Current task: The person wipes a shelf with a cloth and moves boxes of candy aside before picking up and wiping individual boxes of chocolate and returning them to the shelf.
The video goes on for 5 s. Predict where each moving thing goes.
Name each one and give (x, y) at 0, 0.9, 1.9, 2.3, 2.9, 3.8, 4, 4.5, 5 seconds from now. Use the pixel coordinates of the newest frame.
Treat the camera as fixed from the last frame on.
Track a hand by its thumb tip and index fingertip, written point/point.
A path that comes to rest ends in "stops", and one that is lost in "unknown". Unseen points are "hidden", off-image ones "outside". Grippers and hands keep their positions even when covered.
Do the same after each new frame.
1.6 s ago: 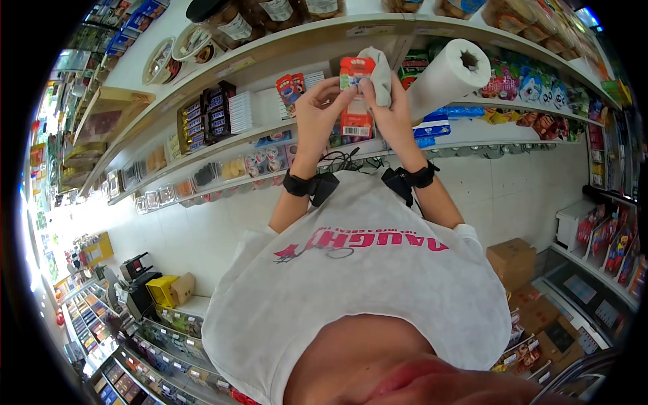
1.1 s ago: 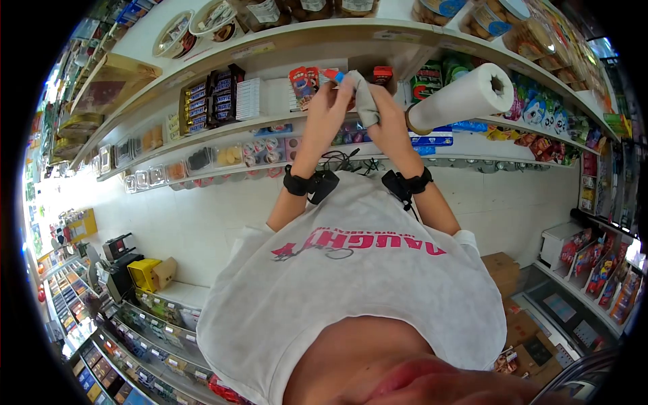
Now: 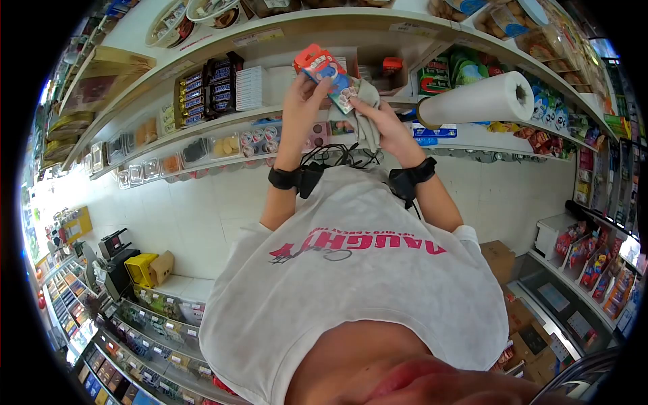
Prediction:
grey wiping cloth: (366, 113) (320, 95) (389, 99) (379, 104) (404, 73) (441, 144) (458, 153) (460, 151) (458, 144)
orange chocolate box with blue cartoon character: (327, 76) (308, 74) (316, 72) stops
orange chocolate box with panda: (393, 66) (393, 66) (395, 66) (389, 64) (380, 77) (417, 142) (436, 147) (440, 149) (439, 143)
left hand: (330, 80)/(327, 71) (306, 83)/(295, 76) (398, 68)/(390, 50) (389, 61)/(386, 57) (374, 70)/(371, 66) (392, 71)/(376, 74) (391, 73)/(378, 77) (393, 73)/(384, 70) (396, 71)/(390, 69)
right hand: (354, 97)/(345, 98) (326, 109)/(320, 83) (392, 114)/(394, 95) (385, 119)/(387, 92) (400, 83)/(411, 61) (423, 151)/(424, 128) (443, 159)/(444, 136) (449, 160)/(447, 137) (449, 153)/(447, 132)

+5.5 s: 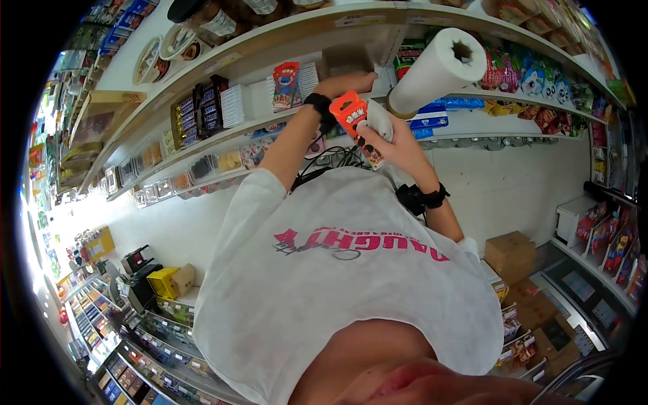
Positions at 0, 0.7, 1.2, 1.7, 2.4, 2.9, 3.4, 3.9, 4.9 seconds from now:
grey wiping cloth: (379, 119) (390, 130) (396, 116) (329, 125) (297, 126) (333, 111) (350, 101) (346, 113) (344, 103)
orange chocolate box with panda: (358, 127) (369, 135) (374, 120) (298, 132) (290, 125) (284, 120) (312, 103) (305, 106) (292, 111)
left hand: (379, 81)/(368, 85) (381, 74)/(373, 93) (369, 107)/(364, 108) (290, 125)/(291, 111) (264, 120)/(281, 135) (271, 107)/(276, 100) (300, 87)/(299, 83) (329, 83)/(347, 98) (270, 103)/(282, 97)
right hand: (361, 131)/(360, 116) (373, 140)/(373, 122) (378, 117)/(375, 114) (301, 137)/(303, 123) (268, 148)/(270, 107) (293, 124)/(298, 111) (323, 119)/(326, 93) (346, 127)/(335, 90) (305, 125)/(308, 115)

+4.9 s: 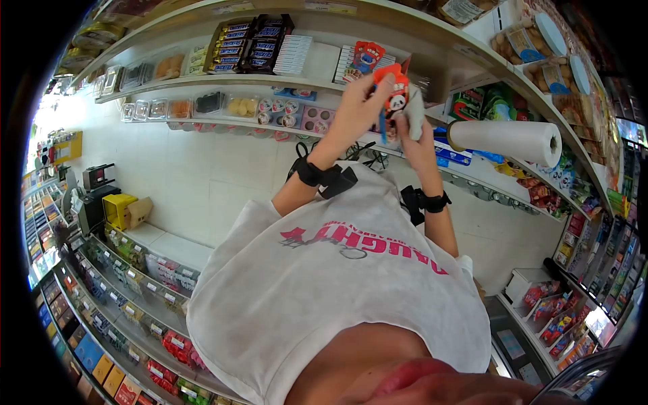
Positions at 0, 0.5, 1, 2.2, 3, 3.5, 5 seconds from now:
grey wiping cloth: (414, 111) (376, 117) (364, 88) (323, 53) stops
orange chocolate box with panda: (394, 99) (350, 80) (275, 79) (367, 101) (419, 75) (436, 92) (433, 103)
left hand: (393, 82)/(397, 82) (346, 85)/(345, 76) (264, 72)/(271, 69) (365, 107)/(364, 68) (417, 81)/(410, 67) (432, 94)/(439, 85) (430, 100)/(430, 98)
right hand: (395, 117)/(396, 109) (368, 91)/(354, 89) (354, 71)/(343, 76) (374, 108)/(377, 91) (426, 127)/(439, 105) (418, 132)/(424, 112) (416, 126)/(422, 113)

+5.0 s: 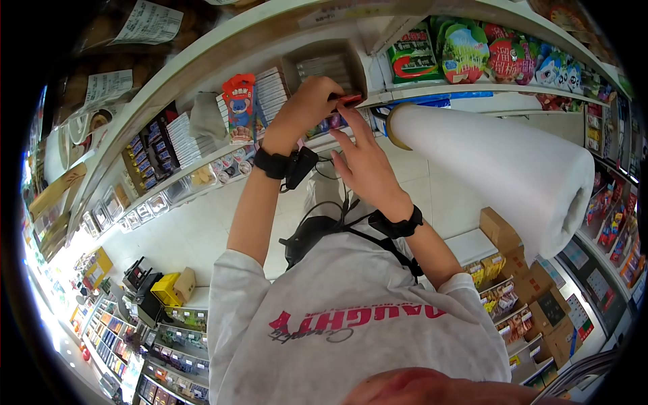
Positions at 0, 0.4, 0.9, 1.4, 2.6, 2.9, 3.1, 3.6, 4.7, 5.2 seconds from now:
orange chocolate box with blue cartoon character: (240, 107) (240, 107) (240, 107) (238, 109) (329, 100) (319, 102) (315, 104) (311, 100) stops
left hand: (342, 102)/(341, 94) (339, 100)/(340, 90) (281, 90)/(273, 71) (265, 132)/(227, 108) (305, 148)/(282, 108) (316, 154)/(310, 122) (315, 159)/(312, 130) (310, 159)/(305, 127) (311, 145)/(306, 122) (312, 143)/(305, 119)
right hand: (338, 154)/(336, 132) (332, 157)/(330, 139) (340, 154)/(337, 134) (336, 113)/(329, 97) (343, 123)/(357, 98) (331, 114)/(334, 94) (321, 108)/(320, 94) (316, 101)/(309, 88) stops

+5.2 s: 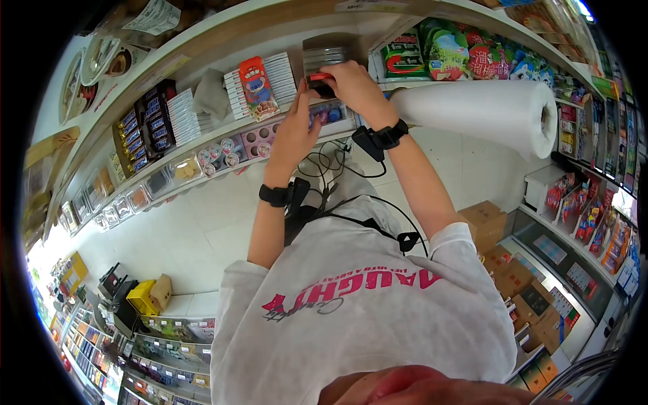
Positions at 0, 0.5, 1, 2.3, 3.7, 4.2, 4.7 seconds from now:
orange chocolate box with blue cartoon character: (257, 88) (257, 88) (256, 83) (307, 112) (278, 115) (269, 89) (267, 89)
orange chocolate box with panda: hidden hidden hidden (255, 89) (222, 103) (236, 101) (316, 95)
left hand: (320, 117)/(316, 94) (318, 114)/(315, 88) (279, 92)/(253, 68) (307, 134)/(284, 95) (250, 119)/(208, 104) (261, 126)/(224, 103) (294, 122)/(273, 87)
right hand: (328, 78)/(321, 72) (325, 81)/(319, 78) (351, 65)/(346, 50) (316, 116)/(324, 97) (278, 113)/(279, 96) (269, 107)/(276, 81) (328, 99)/(333, 81)

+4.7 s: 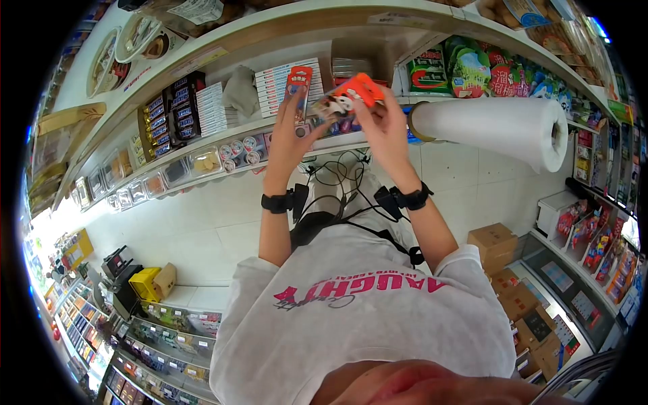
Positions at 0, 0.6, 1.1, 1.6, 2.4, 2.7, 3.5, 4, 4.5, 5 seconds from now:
orange chocolate box with blue cartoon character: (297, 91) (296, 94) (296, 94) (296, 94) (298, 89) (296, 86) (384, 69) (370, 83) (362, 80) (367, 88)
orange chocolate box with panda: (347, 99) (373, 81) (341, 78) (339, 69) stops
left hand: (321, 124)/(304, 89) (347, 115)/(346, 97) (346, 119)/(344, 102) (344, 114)/(343, 98) (317, 104)/(300, 77) (304, 106)/(278, 81) (347, 110)/(342, 100) stops
right hand: (356, 105)/(361, 89) (383, 90)/(388, 77) (362, 78)/(364, 68) (350, 71)/(349, 60) (359, 61)/(361, 45) (377, 77)/(376, 65) (394, 83)/(397, 68) (381, 85)/(377, 78) (368, 73)/(365, 70) (374, 86)/(369, 83)

